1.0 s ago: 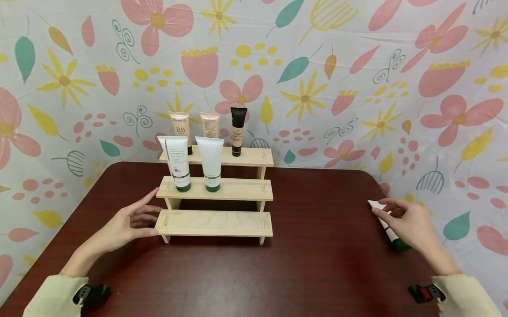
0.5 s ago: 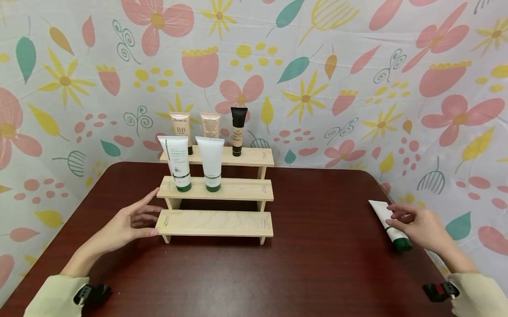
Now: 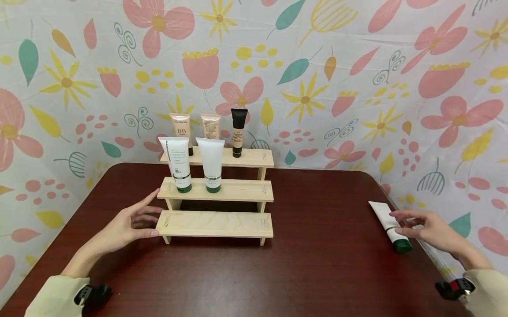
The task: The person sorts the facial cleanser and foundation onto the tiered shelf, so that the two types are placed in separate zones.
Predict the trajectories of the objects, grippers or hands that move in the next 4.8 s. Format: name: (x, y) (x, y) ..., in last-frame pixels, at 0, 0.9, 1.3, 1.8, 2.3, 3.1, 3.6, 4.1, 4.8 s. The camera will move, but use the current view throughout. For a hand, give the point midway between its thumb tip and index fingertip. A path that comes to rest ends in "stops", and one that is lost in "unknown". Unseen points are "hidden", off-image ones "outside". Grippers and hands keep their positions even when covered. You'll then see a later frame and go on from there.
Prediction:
white facial cleanser tube with green cap: (390, 226) (385, 225) (369, 228) (357, 230) (354, 229) (350, 229) (344, 230) (337, 230) (325, 228)
right hand: (401, 222) (395, 225) (381, 227) (370, 227) (367, 227) (363, 232) (358, 237) (351, 239) (339, 236)

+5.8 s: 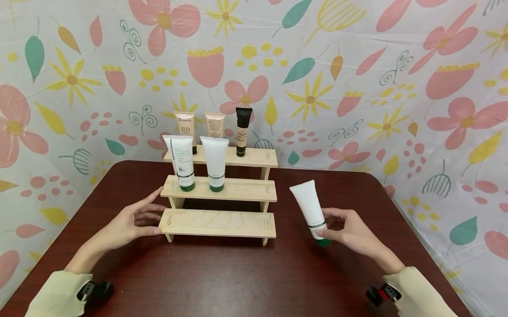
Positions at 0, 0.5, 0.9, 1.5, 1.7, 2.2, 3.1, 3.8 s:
white facial cleanser tube with green cap: (312, 211) (306, 203) (299, 191) (274, 173) (266, 169) (252, 163) (247, 164) (247, 163)
right hand: (324, 222) (316, 214) (307, 202) (280, 184) (271, 182) (257, 174) (253, 174) (253, 174)

